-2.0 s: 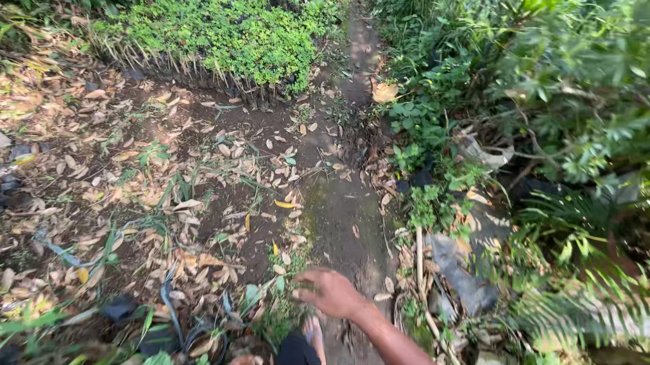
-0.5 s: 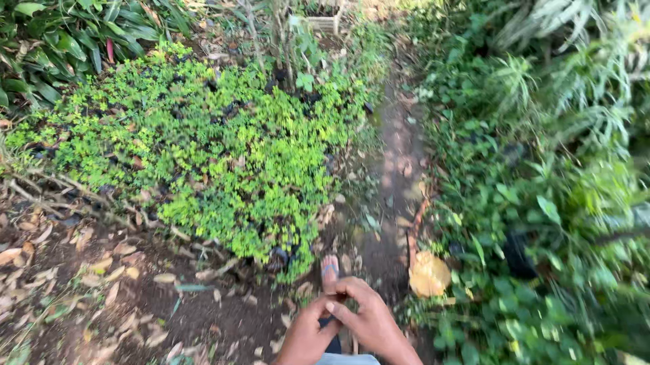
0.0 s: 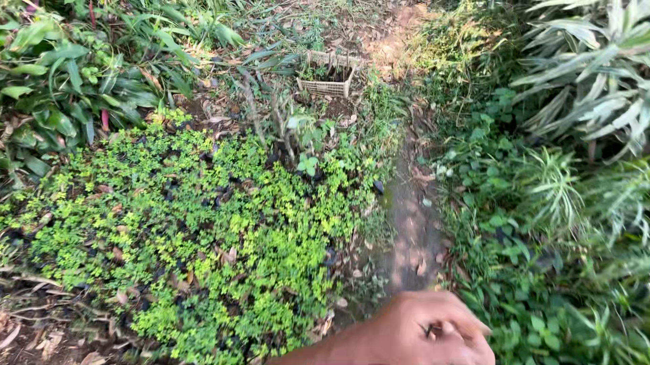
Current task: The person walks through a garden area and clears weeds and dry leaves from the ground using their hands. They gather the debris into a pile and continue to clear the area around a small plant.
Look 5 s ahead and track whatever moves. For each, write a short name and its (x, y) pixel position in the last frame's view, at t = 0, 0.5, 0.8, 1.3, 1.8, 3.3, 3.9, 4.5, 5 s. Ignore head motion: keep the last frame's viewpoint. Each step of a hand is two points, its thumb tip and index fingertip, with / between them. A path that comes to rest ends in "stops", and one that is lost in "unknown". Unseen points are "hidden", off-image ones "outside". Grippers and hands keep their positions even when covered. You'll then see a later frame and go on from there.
left hand: (467, 343)/(475, 329) (543, 40)/(553, 28) (456, 28)/(456, 22) (425, 23)/(426, 23) outside outside outside outside outside
right hand: (443, 327)/(438, 314) (441, 163)/(437, 160) (444, 111)/(440, 109) (428, 45)/(427, 45) outside outside outside outside (283, 6)/(283, 8)

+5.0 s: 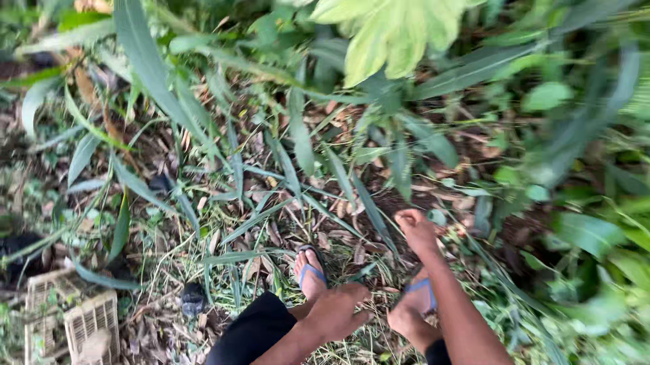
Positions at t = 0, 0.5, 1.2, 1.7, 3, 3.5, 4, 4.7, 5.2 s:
small black polybag with woody cutting: hidden hidden hidden hidden (395, 174) (384, 159) (412, 135) (375, 184) (367, 173)
green weed stalk: hidden hidden hidden hidden (451, 117) (423, 90) (466, 49) (392, 88) (421, 104)
left hand: (370, 317)/(368, 296) (357, 289)/(361, 266) (377, 148)/(372, 141) (360, 154)/(355, 138) (398, 165)/(408, 143) (381, 145)/(393, 125) (400, 146)/(387, 117) (380, 168)/(386, 157) (373, 160)/(379, 153)
right hand: (394, 216)/(397, 214) (340, 178)/(360, 164) (456, 147)/(462, 144) (446, 119)/(450, 115) (415, 165)/(402, 142) (453, 103)/(448, 92) (389, 163)/(422, 112) (392, 155)/(383, 145) (397, 140)/(388, 138)

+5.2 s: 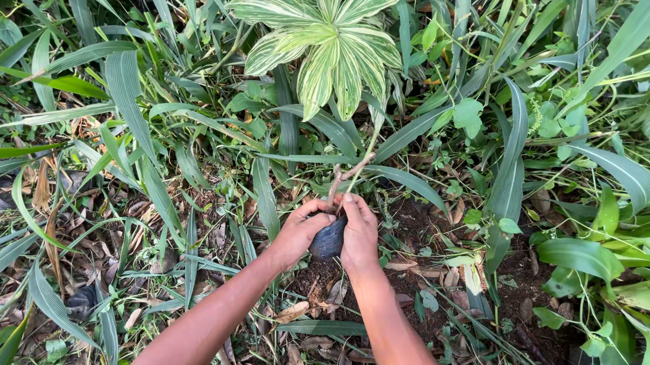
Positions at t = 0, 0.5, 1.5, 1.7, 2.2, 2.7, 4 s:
small black polybag with woody cutting: (327, 235) (319, 232) (332, 242) (328, 234) (343, 245) (325, 254) (309, 232)
green weed stalk: (364, 162) (350, 149) (391, 174) (373, 157) (404, 190) (460, 163) (369, 182)
left hand: (331, 219)/(336, 214) (325, 215)/(326, 213) (341, 223)/(342, 222) (339, 217)/(339, 216) (354, 229)/(355, 226) (331, 242)/(331, 240) (318, 250)/(310, 221)
right hand: (350, 197)/(341, 198) (338, 196)/(331, 197) (365, 201)/(353, 202) (353, 198)/(341, 201) (388, 208)/(372, 210) (427, 185)/(410, 183) (357, 217)/(346, 215)

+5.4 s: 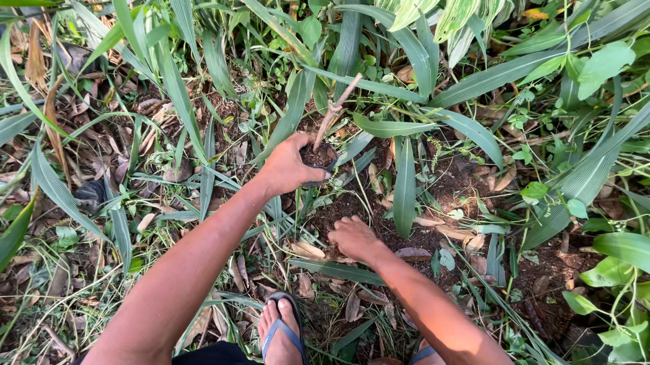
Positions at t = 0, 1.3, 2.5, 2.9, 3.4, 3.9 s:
small black polybag with woody cutting: (318, 160) (285, 127) (276, 128) (286, 160) (273, 124) (264, 147)
left hand: (325, 176)/(318, 148) (299, 140)/(292, 117) (291, 138)/(278, 113) (297, 172)/(286, 144) (287, 132)/(278, 106) (274, 158)/(271, 133)
right hand: (339, 238)/(338, 240) (355, 244)/(372, 224) (323, 246)/(336, 238) (202, 308)/(205, 300) (351, 180)/(346, 172) (317, 228)/(309, 217)

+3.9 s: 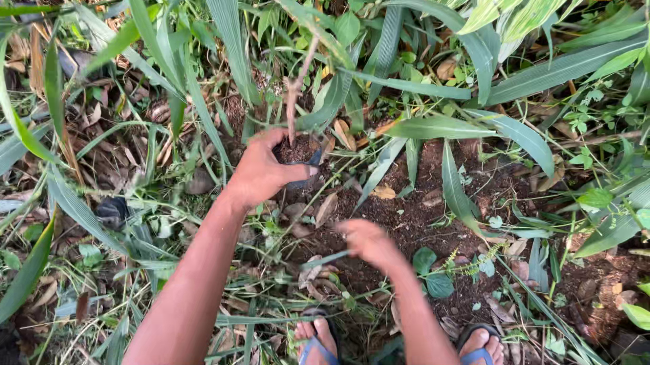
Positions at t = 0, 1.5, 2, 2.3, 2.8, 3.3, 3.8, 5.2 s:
small black polybag with woody cutting: (298, 158) (401, 192) stops
short brown stick: hidden (387, 226) (384, 202) (384, 204) (360, 212) (363, 196) (373, 196) (381, 224)
bunch of weeds and dry leaves: hidden hidden hidden hidden (233, 232) (252, 229) (162, 274) (101, 293)
left hand: (311, 172)/(303, 142) (335, 192)/(329, 184) (230, 151)/(229, 148) (3, 229)/(1, 230) (296, 203)/(283, 196) (303, 198)/(299, 198) (180, 310)/(179, 306) (139, 320)/(128, 313)
right hand: (346, 234)/(336, 221) (389, 246)/(392, 247) (388, 215)/(389, 198) (388, 217)/(391, 198) (357, 231)/(352, 222) (351, 212)/(347, 212) (367, 219)/(363, 214) (377, 248)/(373, 243)

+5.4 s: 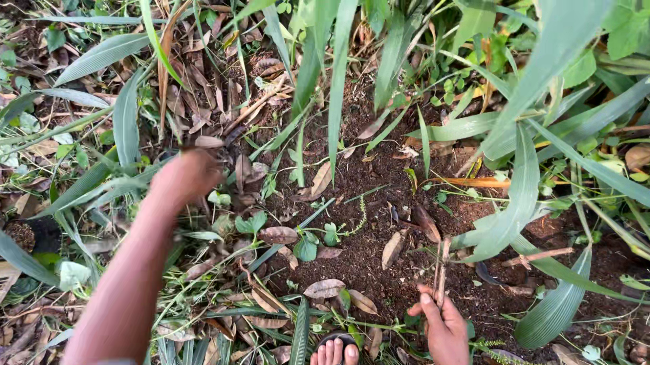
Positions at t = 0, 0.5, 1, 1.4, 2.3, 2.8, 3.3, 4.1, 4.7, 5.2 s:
short brown stick: (442, 274) (447, 256) (413, 247) (394, 258) (402, 244) (404, 247) (412, 258) (413, 278) (394, 228) (320, 276)
short pale forked stick: hidden (269, 121) (332, 238) (375, 259) (385, 246) (387, 250) (397, 264) (395, 279) (381, 230) (316, 280)
longer tan stick: hidden hidden hidden hidden hidden hidden hidden hidden (282, 227) (303, 290)
bunch of weeds and dry leaves: (142, 259) (142, 259) (142, 259) (142, 259) (142, 259) (140, 292) (119, 270) stops
left hand: (210, 170)/(206, 174) (262, 130)/(259, 118) (335, 248)/(340, 256) (375, 255)/(389, 256) (365, 231)/(347, 207) (203, 306)/(189, 294) (273, 186)/(265, 155) (190, 122)/(167, 124) (271, 280)/(273, 271) (285, 307)/(287, 298)
right hand: (426, 298)/(421, 287) (422, 281)/(418, 263) (403, 270)/(399, 273) (391, 280)/(383, 280) (397, 272)/(385, 270) (403, 274)/(392, 272) (412, 285)/(402, 284) (409, 302)/(401, 301) (380, 257)/(381, 251) (350, 276)/(341, 259)

